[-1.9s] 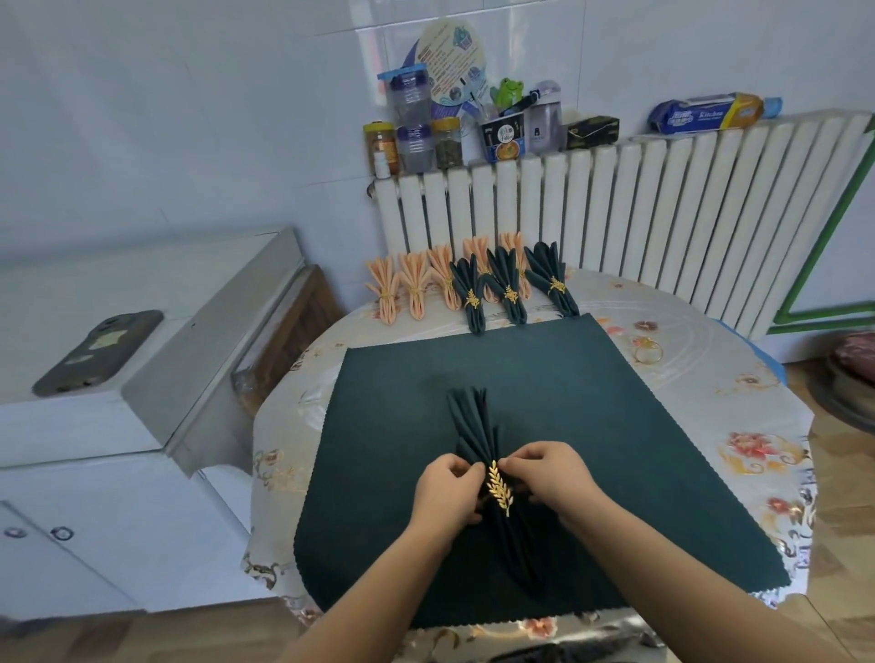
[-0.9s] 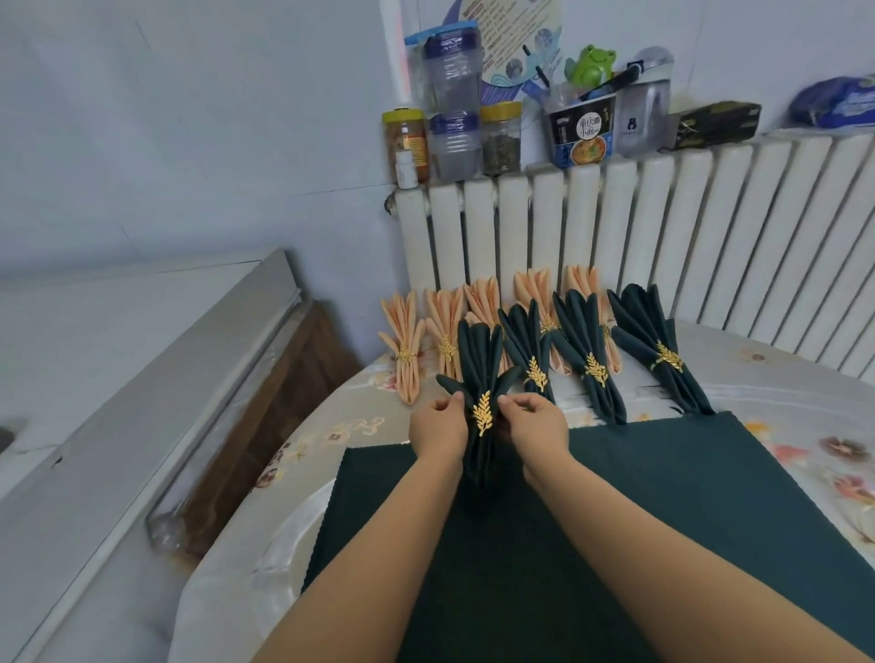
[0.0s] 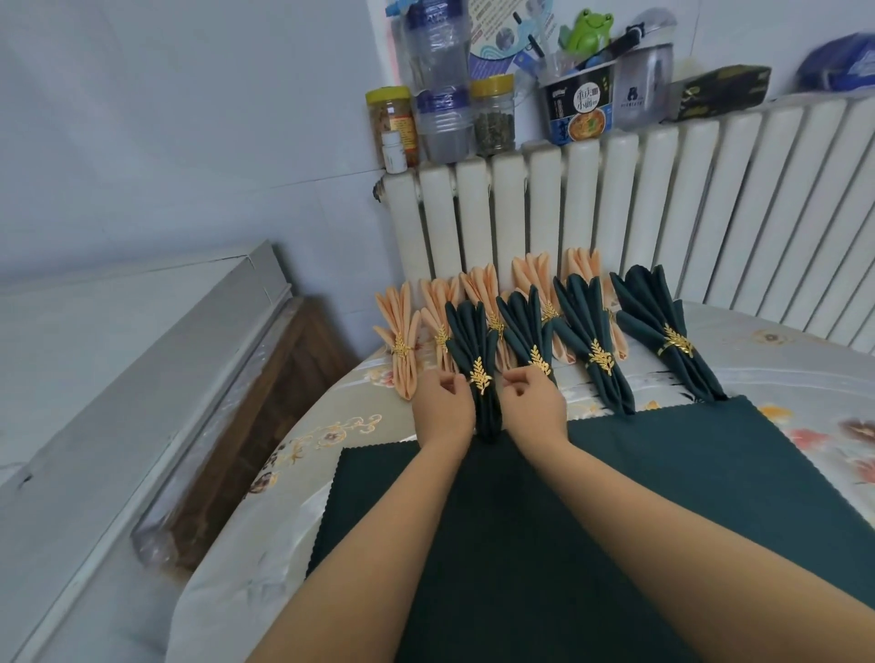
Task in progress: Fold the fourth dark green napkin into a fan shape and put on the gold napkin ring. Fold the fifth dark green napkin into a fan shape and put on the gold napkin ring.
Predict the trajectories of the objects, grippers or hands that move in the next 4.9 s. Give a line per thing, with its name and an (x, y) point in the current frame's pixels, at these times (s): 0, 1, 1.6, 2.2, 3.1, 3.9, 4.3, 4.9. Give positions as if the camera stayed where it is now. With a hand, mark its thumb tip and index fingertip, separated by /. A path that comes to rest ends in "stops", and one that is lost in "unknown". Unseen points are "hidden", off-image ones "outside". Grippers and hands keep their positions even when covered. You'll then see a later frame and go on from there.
dark green cloth napkin: (588, 526) (588, 526) (590, 556) outside (576, 602) (603, 655) outside outside
left hand: (457, 373)/(461, 377) outside outside outside (446, 514)/(445, 515) (523, 647)/(514, 591) outside outside

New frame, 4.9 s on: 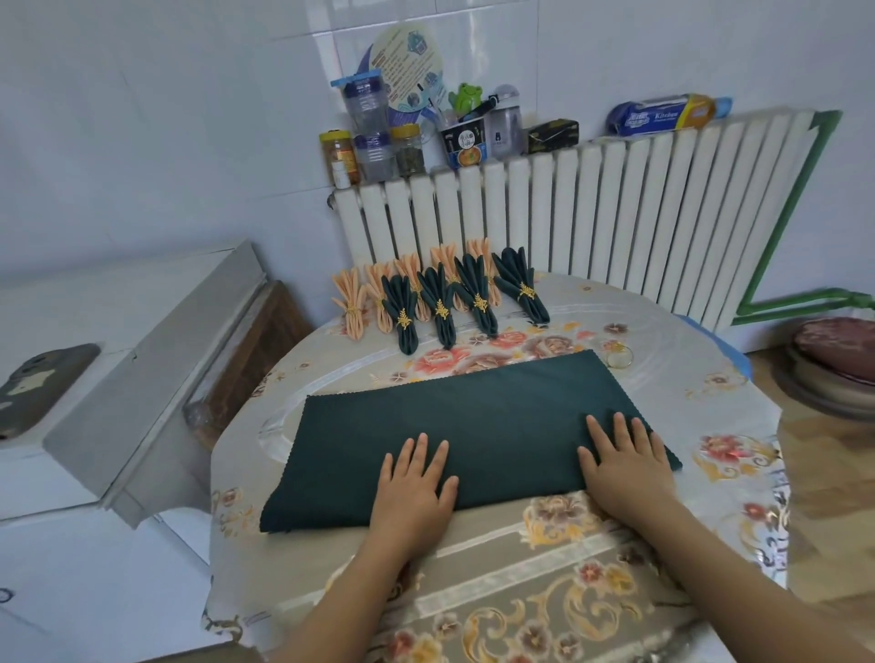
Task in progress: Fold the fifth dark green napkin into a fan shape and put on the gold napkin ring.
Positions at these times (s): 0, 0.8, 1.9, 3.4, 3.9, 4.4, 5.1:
dark green cloth napkin: (472, 437) (472, 437) (476, 428) (498, 430) (496, 429) (500, 430) (498, 452)
left hand: (452, 471)/(443, 435) (347, 488)/(348, 452) (350, 412)/(333, 417) (393, 479)/(394, 440) (397, 477)/(395, 445) (443, 404)/(440, 378) (442, 404)/(441, 378)
right hand: (582, 441)/(591, 408) (460, 471)/(456, 436) (433, 476)/(440, 453) (432, 473)/(430, 465) (448, 512)/(449, 498) (449, 489)/(452, 499) (541, 369)/(537, 353)

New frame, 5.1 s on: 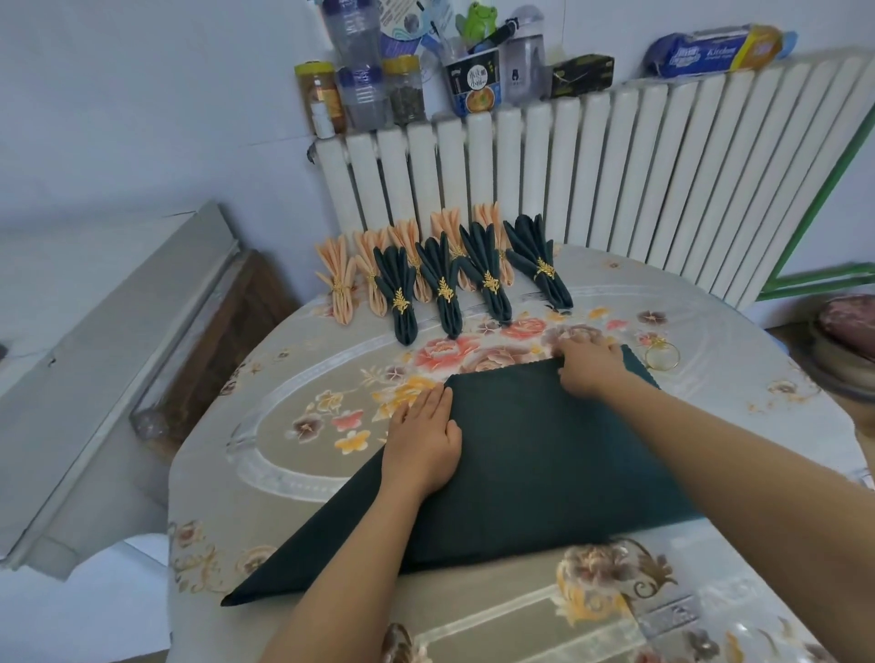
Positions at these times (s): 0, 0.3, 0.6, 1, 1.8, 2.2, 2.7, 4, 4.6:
dark green cloth napkin: (513, 465) (516, 461) (518, 461) (483, 477) (487, 474) (489, 476) (482, 480) (478, 480) (485, 466)
left hand: (449, 412)/(446, 378) (449, 412)/(446, 376) (448, 412)/(445, 378) (458, 408)/(449, 377) (485, 430)/(471, 389) (487, 432)/(469, 389) (424, 440)/(436, 444) (402, 530)/(413, 538) (386, 456)/(410, 463)
right hand: (566, 367)/(559, 346) (567, 366)/(577, 344) (597, 364)/(595, 366) (517, 463)/(515, 455) (488, 518)/(486, 507) (487, 549)/(477, 531) (482, 565)/(469, 547) (474, 553)/(486, 560) (474, 539)/(488, 549)

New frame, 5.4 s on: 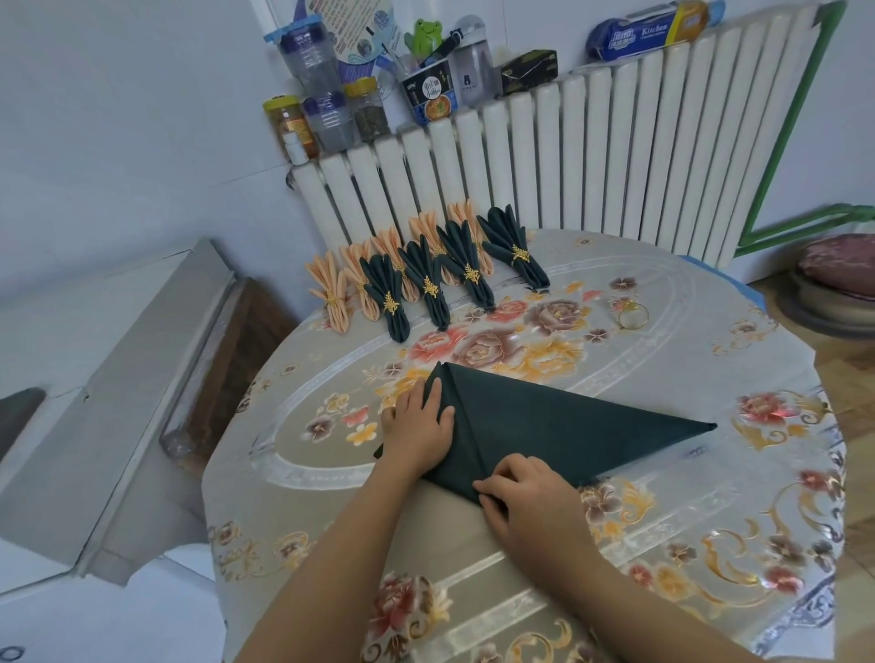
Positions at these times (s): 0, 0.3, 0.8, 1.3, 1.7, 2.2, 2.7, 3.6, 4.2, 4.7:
dark green cloth napkin: (499, 427) (500, 427) (495, 427) (510, 429) (511, 427) (492, 460) (471, 451) (463, 444) (464, 451) (466, 527)
left hand: (447, 402)/(433, 374) (448, 403)/(435, 377) (488, 490)/(504, 473) (530, 493)/(525, 479) (532, 484)/(526, 484) (510, 520)/(500, 530) (494, 494)/(476, 511) (477, 480)/(487, 468) (466, 499)/(488, 481) (534, 511)/(526, 479)
right hand: (483, 491)/(484, 494) (482, 491)/(489, 502) (508, 478)/(511, 473) (579, 498)/(575, 492) (579, 489)/(574, 488) (574, 407)/(569, 393) (472, 409)/(469, 386) (492, 407)/(494, 404) (488, 535)/(495, 547) (551, 511)/(532, 487)

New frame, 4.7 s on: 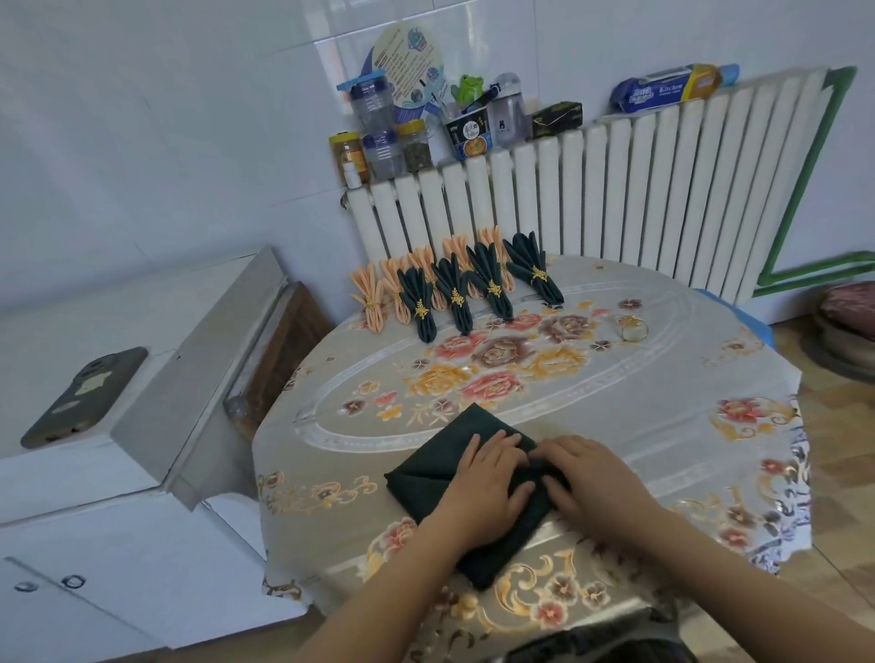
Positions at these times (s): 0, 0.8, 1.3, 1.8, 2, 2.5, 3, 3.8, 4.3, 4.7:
dark green cloth napkin: (472, 485) (484, 488) (479, 489) (475, 467) (474, 465) (474, 465) (477, 465) (475, 485) stops
left hand: (530, 476)/(526, 453) (476, 484)/(488, 449) (425, 493)/(444, 493) (461, 533)/(455, 515) (479, 503)/(462, 500) (458, 480)/(447, 449) (457, 487)/(465, 458) (493, 434)/(495, 430) (486, 465)/(502, 437) (469, 472)/(483, 458)
right hand: (545, 475)/(530, 457) (522, 472)/(523, 479) (541, 491)/(533, 498) (526, 485)/(535, 491) (520, 471)/(529, 480) (530, 472)/(519, 470) (510, 467)/(513, 465) (504, 478)/(506, 474) (533, 479)/(525, 457) (553, 505)/(531, 480)

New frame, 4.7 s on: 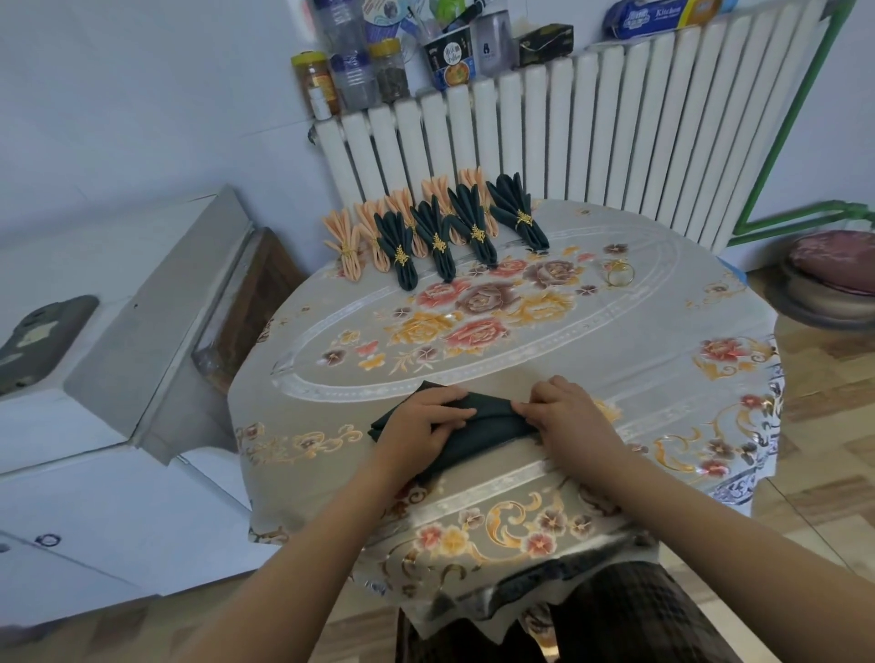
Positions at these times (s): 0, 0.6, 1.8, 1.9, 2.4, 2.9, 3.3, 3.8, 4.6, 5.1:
dark green cloth napkin: (468, 429) (473, 430) (463, 435) (470, 409) (463, 440) (449, 439) (449, 437) (460, 439) (469, 399) (487, 308)
left hand: (456, 418)/(470, 404) (467, 420)/(466, 417) (467, 417)/(454, 409) (469, 383)/(459, 381) (456, 456)/(438, 442) (437, 444)/(408, 434) (438, 438)/(425, 390) (452, 447)/(459, 423) (472, 396)/(461, 384) (487, 301)/(474, 298)
right hand: (539, 446)/(519, 422) (500, 404)/(493, 404) (504, 409)/(505, 402) (509, 390)/(512, 385) (507, 438)/(505, 433) (506, 423)/(492, 411) (506, 431)/(487, 420) (505, 455)/(505, 443) (519, 404)/(516, 397) (585, 295)/(605, 276)

